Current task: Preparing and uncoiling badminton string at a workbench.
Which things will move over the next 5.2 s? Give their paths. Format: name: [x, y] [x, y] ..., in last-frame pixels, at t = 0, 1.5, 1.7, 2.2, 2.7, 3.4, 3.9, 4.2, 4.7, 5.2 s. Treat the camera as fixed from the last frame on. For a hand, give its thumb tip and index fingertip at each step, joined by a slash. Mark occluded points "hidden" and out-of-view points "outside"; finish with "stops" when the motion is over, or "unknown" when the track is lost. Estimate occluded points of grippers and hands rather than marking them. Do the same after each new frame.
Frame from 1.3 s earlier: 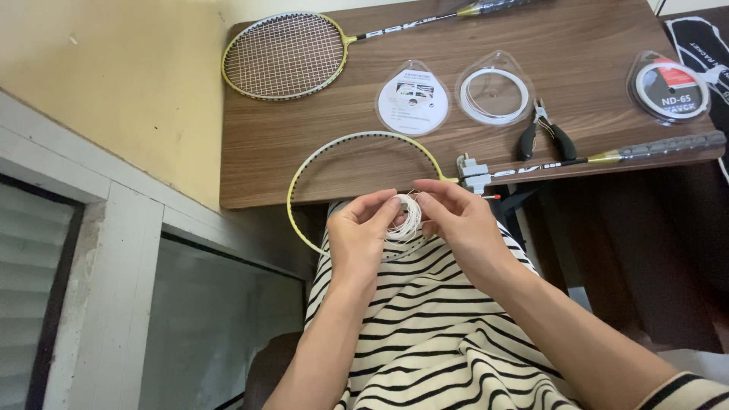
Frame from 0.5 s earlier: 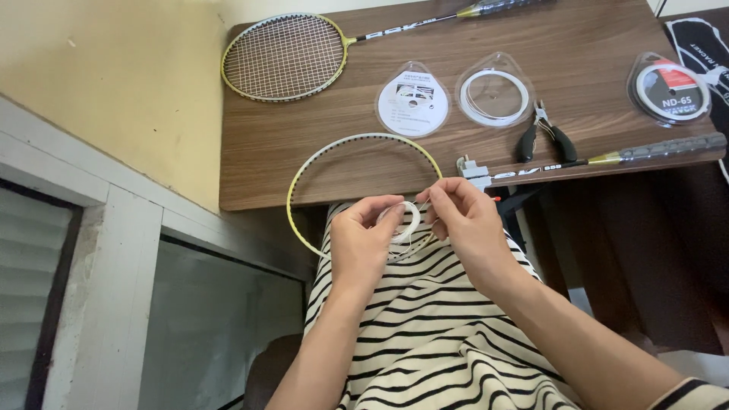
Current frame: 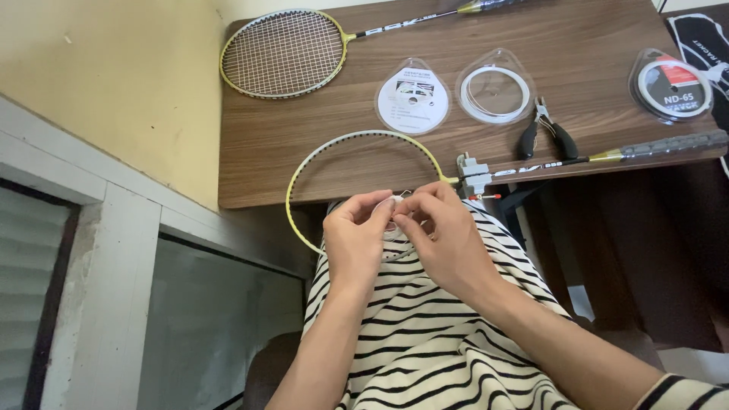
right hand: [400, 218]/[400, 215] [417, 206]/[410, 198] [403, 220]/[404, 209] [407, 220]/[405, 209] [409, 216]/[404, 209] [416, 209]/[423, 197] [425, 194]/[418, 194] [429, 194]/[414, 190] [439, 187]/[428, 192] [444, 176]/[433, 184]

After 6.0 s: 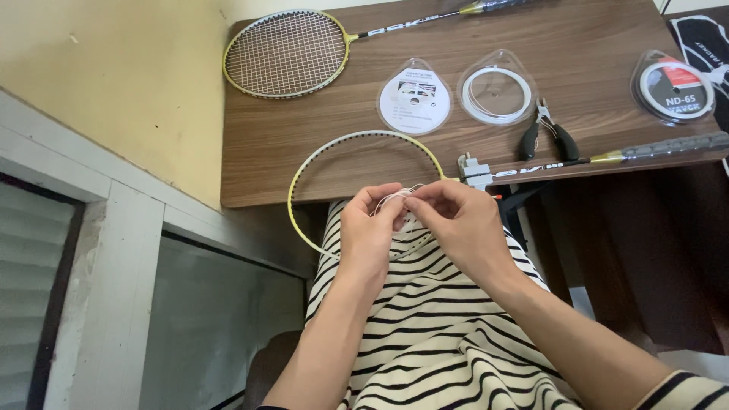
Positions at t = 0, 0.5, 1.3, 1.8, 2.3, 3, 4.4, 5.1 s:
coil of white badminton string: [395, 211] [401, 215] [409, 220] [405, 214] [409, 216] [415, 229] [402, 224] [403, 227]
left hand: [400, 197]/[400, 188] [399, 199]/[402, 191] [397, 187]/[405, 199] [402, 187]/[409, 183] [407, 193]/[410, 191] [417, 195]/[425, 194] [402, 195]/[384, 183] [405, 196]/[410, 192]
right hand: [411, 205]/[411, 199] [416, 202]/[411, 210] [415, 200]/[418, 194] [415, 196]/[417, 191] [431, 191]/[424, 170] [412, 195]/[415, 188] [412, 204]/[409, 205] [413, 204]/[412, 203]

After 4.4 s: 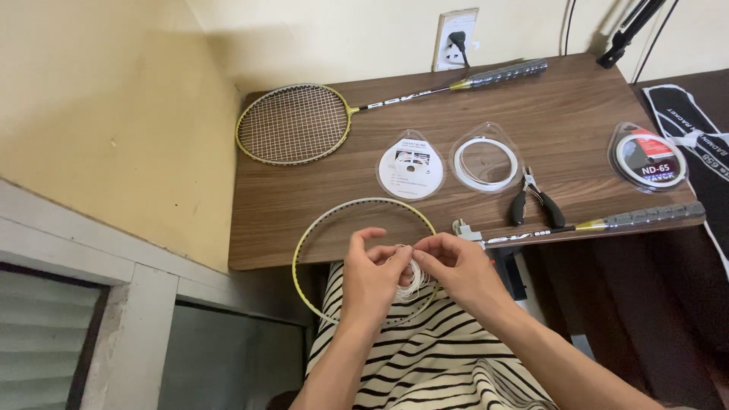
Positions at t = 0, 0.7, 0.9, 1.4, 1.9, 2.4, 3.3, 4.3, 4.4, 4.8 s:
left hand: [407, 247]/[389, 235] [409, 249]/[414, 244] [408, 248]/[412, 242] [414, 250]/[417, 241] [404, 244]/[406, 239] [408, 244]/[410, 237] [414, 250]/[402, 230] [415, 251]/[403, 239] [411, 252]/[400, 237] [407, 249]/[403, 243]
right hand: [417, 255]/[413, 255] [417, 256]/[416, 254] [417, 254]/[414, 250] [418, 256]/[414, 256] [422, 250]/[421, 249] [430, 234]/[424, 231] [428, 241]/[424, 241] [420, 249]/[422, 240] [419, 251]/[420, 239] [425, 252]/[414, 249]

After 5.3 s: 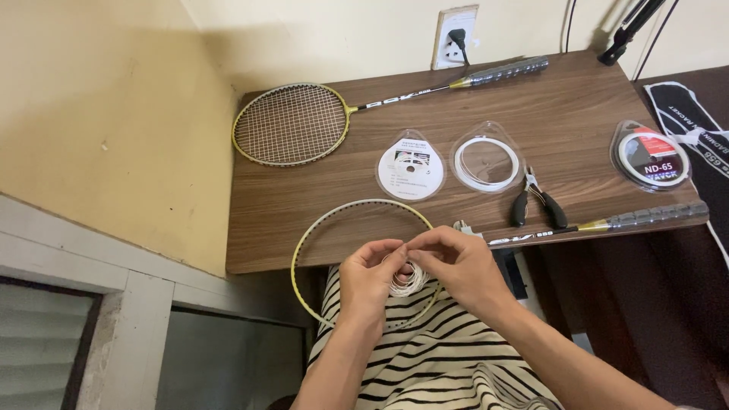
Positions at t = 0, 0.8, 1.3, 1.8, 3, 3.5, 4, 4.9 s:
left hand: [403, 251]/[403, 246] [407, 246]/[410, 242] [407, 245]/[408, 241] [409, 246]/[411, 240] [412, 249]/[415, 247] [413, 252]/[418, 256] [408, 249]/[412, 247] [415, 252]/[420, 252]

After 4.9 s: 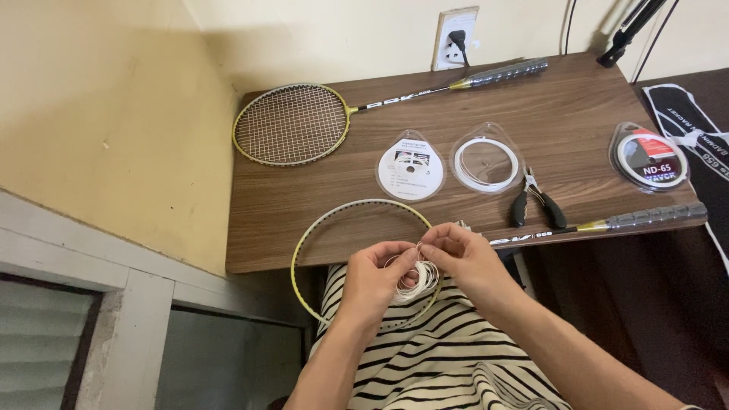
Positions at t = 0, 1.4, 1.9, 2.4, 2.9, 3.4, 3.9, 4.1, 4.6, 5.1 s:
coil of white badminton string: [416, 279] [413, 272] [406, 262] [397, 255] [416, 254] [418, 252] [415, 256] [412, 252] [409, 251] [403, 252]
left hand: [415, 251]/[420, 251] [410, 245]/[413, 241] [398, 235]/[399, 228] [391, 229]/[392, 223] [409, 235]/[407, 225] [376, 225]/[380, 219] [425, 249]/[415, 231] [403, 244]/[399, 229] [391, 240]/[390, 224] [401, 238]/[390, 221]
right hand: [424, 249]/[421, 245] [428, 228]/[424, 233] [433, 229]/[423, 225] [415, 235]/[393, 242] [416, 244]/[412, 245] [418, 242]/[414, 243] [420, 248]/[418, 239] [418, 242]/[409, 245] [416, 240]/[406, 251] [417, 238]/[398, 251]

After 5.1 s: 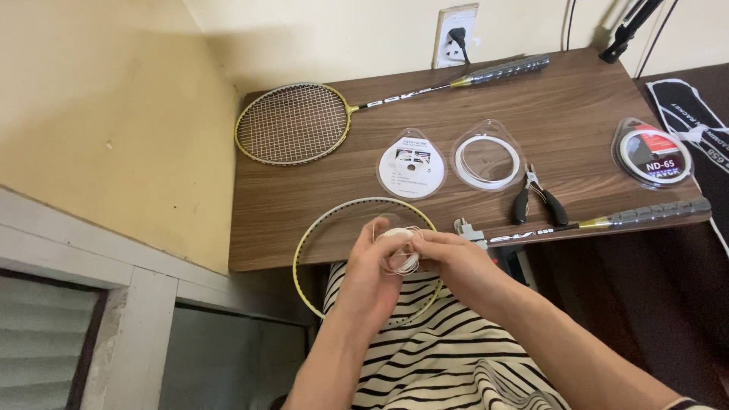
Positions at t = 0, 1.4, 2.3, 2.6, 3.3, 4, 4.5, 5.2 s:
coil of white badminton string: [402, 251] [408, 250] [419, 225] [417, 170] [411, 169] stops
left hand: [399, 236]/[389, 219] [391, 228]/[413, 229] [408, 215]/[413, 210] [407, 163]/[401, 159] [405, 162]/[392, 157] [388, 148]/[387, 151] [415, 179]/[397, 158] [405, 174]/[391, 158]
right hand: [416, 236]/[397, 249] [416, 237]/[407, 247] [425, 208]/[423, 205] [420, 156]/[422, 152] [417, 157]/[420, 150] [437, 147]/[435, 145] [422, 173]/[430, 149] [416, 162]/[423, 156]

